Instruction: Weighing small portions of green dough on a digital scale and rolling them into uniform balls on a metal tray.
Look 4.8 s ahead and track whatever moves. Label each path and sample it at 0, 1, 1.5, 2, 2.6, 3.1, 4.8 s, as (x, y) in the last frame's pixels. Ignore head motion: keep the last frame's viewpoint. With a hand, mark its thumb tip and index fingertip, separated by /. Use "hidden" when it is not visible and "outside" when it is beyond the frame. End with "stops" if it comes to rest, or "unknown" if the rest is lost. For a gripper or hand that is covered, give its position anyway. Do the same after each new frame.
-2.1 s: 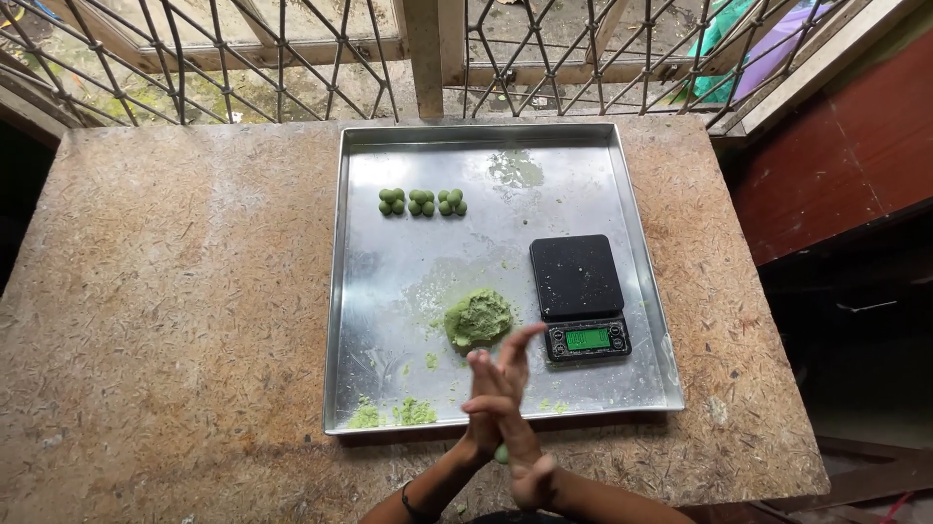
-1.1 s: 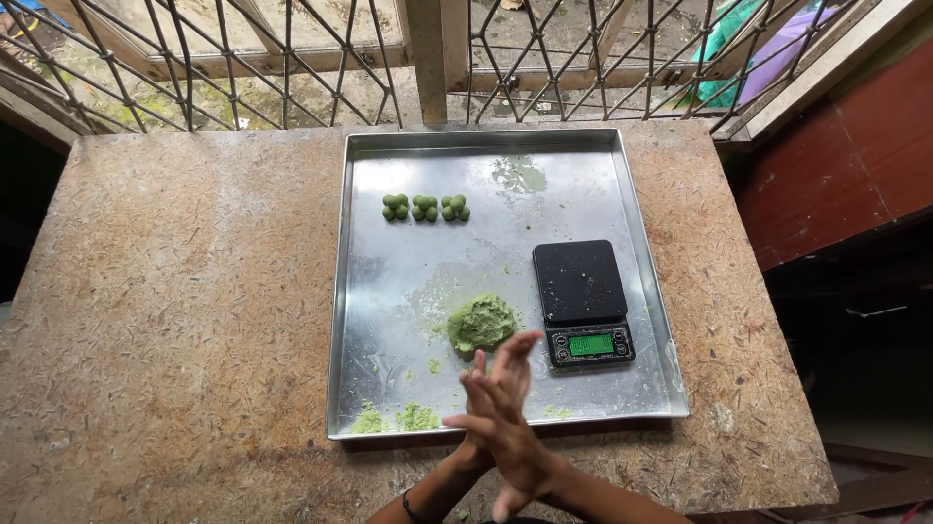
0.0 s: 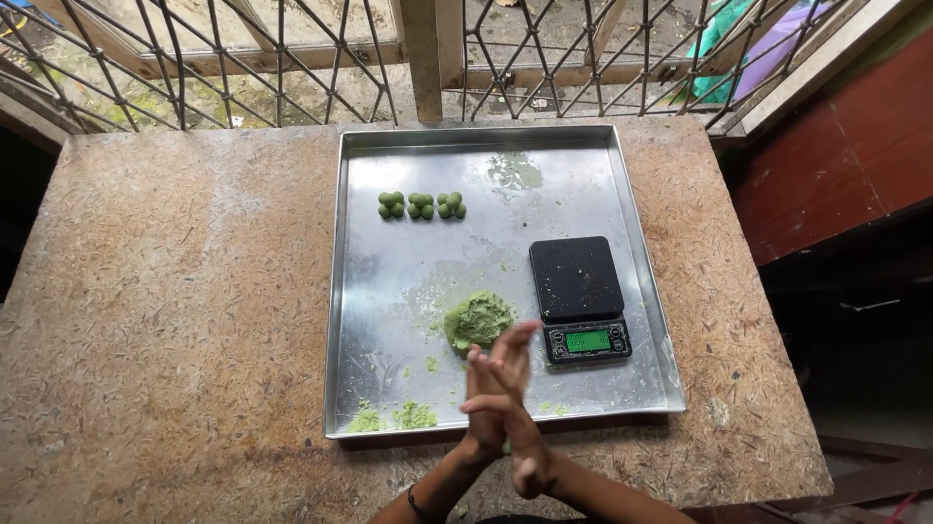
left hand: (479, 361)/(527, 329) (463, 367)/(506, 329) (474, 370)/(529, 336) (457, 365)/(516, 327) (471, 358)/(517, 327) (516, 359)/(525, 327) (471, 356)/(525, 328)
right hand: (538, 470)/(465, 402) (545, 512)/(470, 422) (548, 485)/(486, 387) (500, 493)/(452, 406) (530, 472)/(461, 397) (537, 453)/(485, 361) (501, 482)/(442, 397)

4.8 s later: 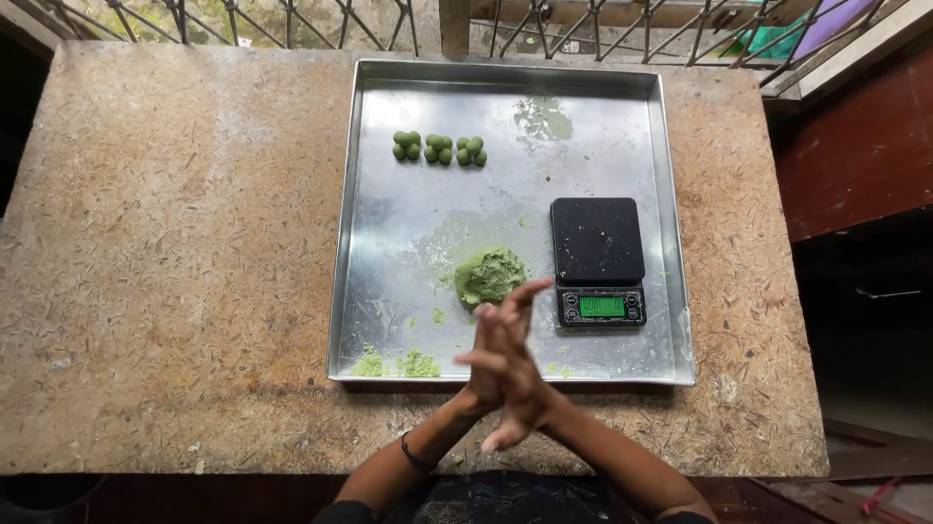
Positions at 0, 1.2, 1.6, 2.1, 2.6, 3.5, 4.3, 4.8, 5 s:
small green dough ball: hidden hidden hidden (506, 376) (470, 332) (438, 195) (415, 172) stops
left hand: (487, 313)/(546, 287) (500, 351)/(544, 300) (502, 337)/(528, 292) (499, 317)/(542, 297) (456, 273)/(481, 260) (443, 205)/(442, 188) (416, 181)/(414, 168) (417, 186)/(415, 162) (430, 197)/(422, 170)
right hand: (511, 443)/(454, 352) (500, 456)/(448, 363) (502, 452)/(450, 354) (523, 395)/(475, 305) (465, 342)/(467, 317) (502, 279)/(486, 277) (492, 312)/(481, 307) (494, 312)/(485, 305) (503, 299)/(500, 287)

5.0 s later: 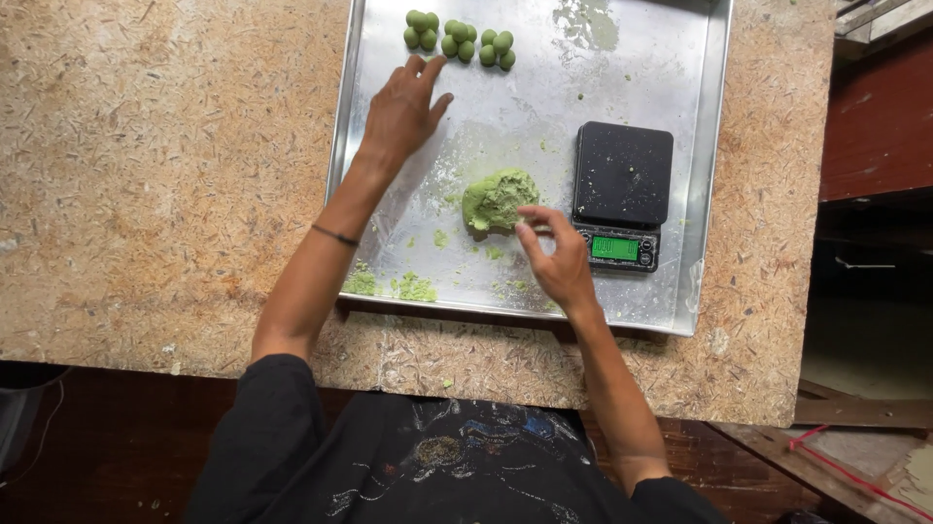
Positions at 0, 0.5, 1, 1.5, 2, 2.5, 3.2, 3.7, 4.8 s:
left hand: (449, 100)/(444, 64) (499, 214)/(510, 175) (502, 210)/(511, 172) (502, 213)/(512, 172) (499, 211)/(513, 172) (498, 208)/(515, 173) (497, 209)/(513, 173) (496, 209)/(512, 172) (496, 213)/(499, 175)
right hand: (520, 230)/(518, 216) (510, 200)/(518, 177) (512, 198)/(518, 181) (511, 196)/(520, 182) (517, 195)/(523, 186) (525, 195)/(529, 186) (525, 204)/(522, 190) (537, 195)/(536, 186) (508, 197)/(517, 181)

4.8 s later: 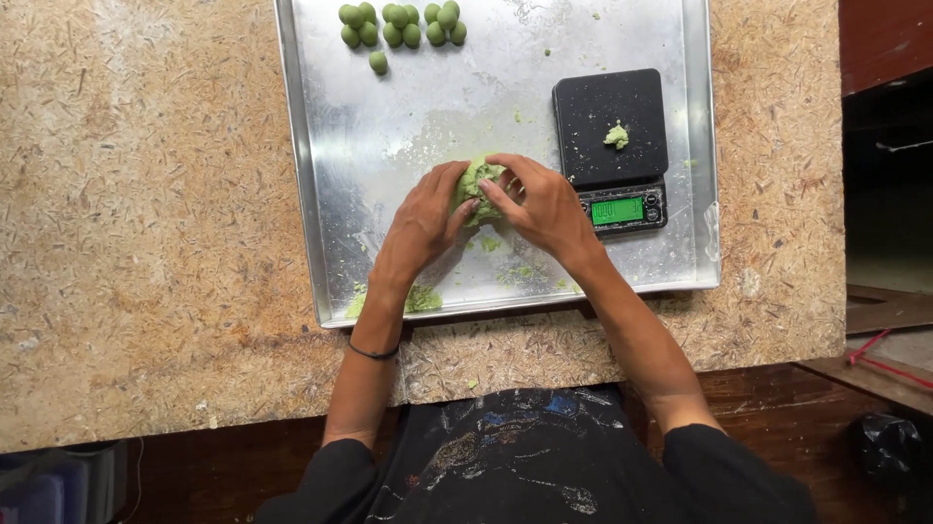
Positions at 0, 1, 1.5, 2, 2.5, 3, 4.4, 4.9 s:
right hand: (483, 188)/(490, 166) (477, 180)/(489, 172) (488, 167)/(495, 166) (553, 145)/(544, 137) (625, 137)/(622, 132) (606, 163)/(600, 143) (491, 180)/(499, 173) (522, 181)/(521, 172)

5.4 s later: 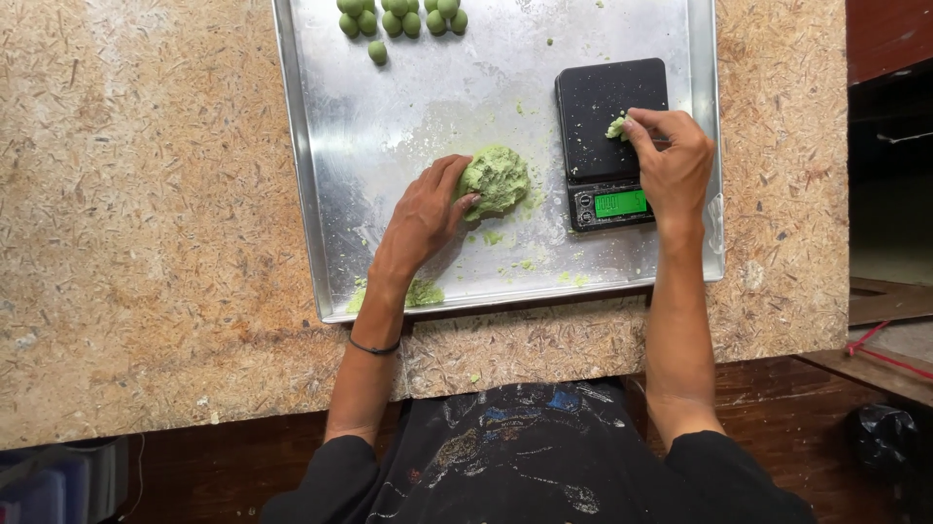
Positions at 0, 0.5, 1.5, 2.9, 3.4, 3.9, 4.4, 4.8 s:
right hand: (629, 120)/(634, 113) (615, 136)/(617, 117) (487, 167)/(490, 156) (491, 163)/(496, 160) (614, 123)/(615, 108) (621, 129)/(624, 115) (613, 142)/(612, 132) (511, 190)/(516, 201)

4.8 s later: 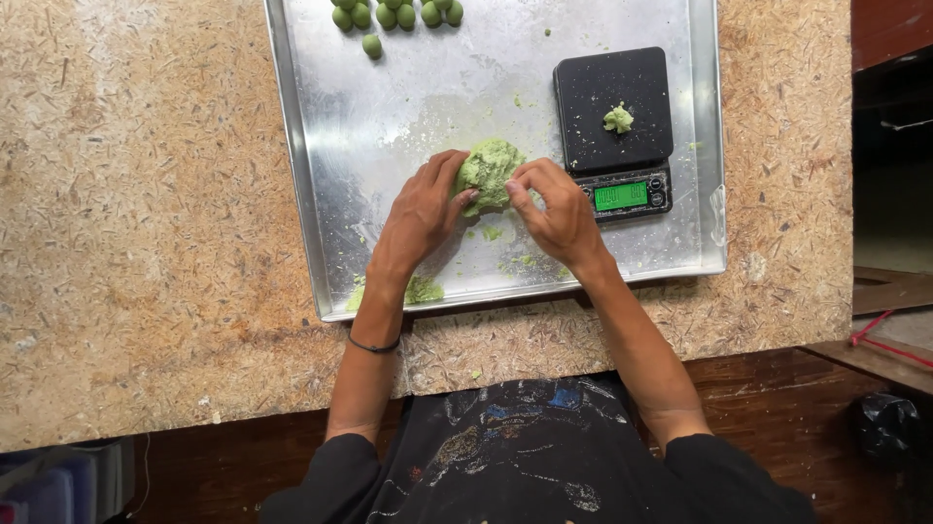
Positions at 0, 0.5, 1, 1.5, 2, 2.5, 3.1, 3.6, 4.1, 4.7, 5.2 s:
small crumbly green dough portion: (618, 119) (618, 119) (618, 119) (609, 128) (615, 127) (606, 143) (564, 181) (528, 213) (544, 227) (561, 243) (548, 250)
left hand: (476, 192)/(469, 156) (476, 192)/(469, 156) (478, 194)/(469, 157) (453, 331)/(479, 272) (540, 260)/(546, 232) (598, 206)/(613, 182) (548, 198)/(558, 174) (539, 215)/(543, 202) (557, 247)/(576, 224) (563, 251)/(583, 232) (548, 254)/(564, 243)
right hand: (509, 186)/(515, 197) (512, 185)/(518, 178) (629, 109)/(626, 96) (595, 134)/(606, 117) (599, 125)/(602, 116) (618, 135)/(586, 137) (551, 185)/(552, 151) (569, 197)/(524, 214) (533, 226)/(537, 241) (537, 234)/(531, 248) (552, 246)/(525, 254)

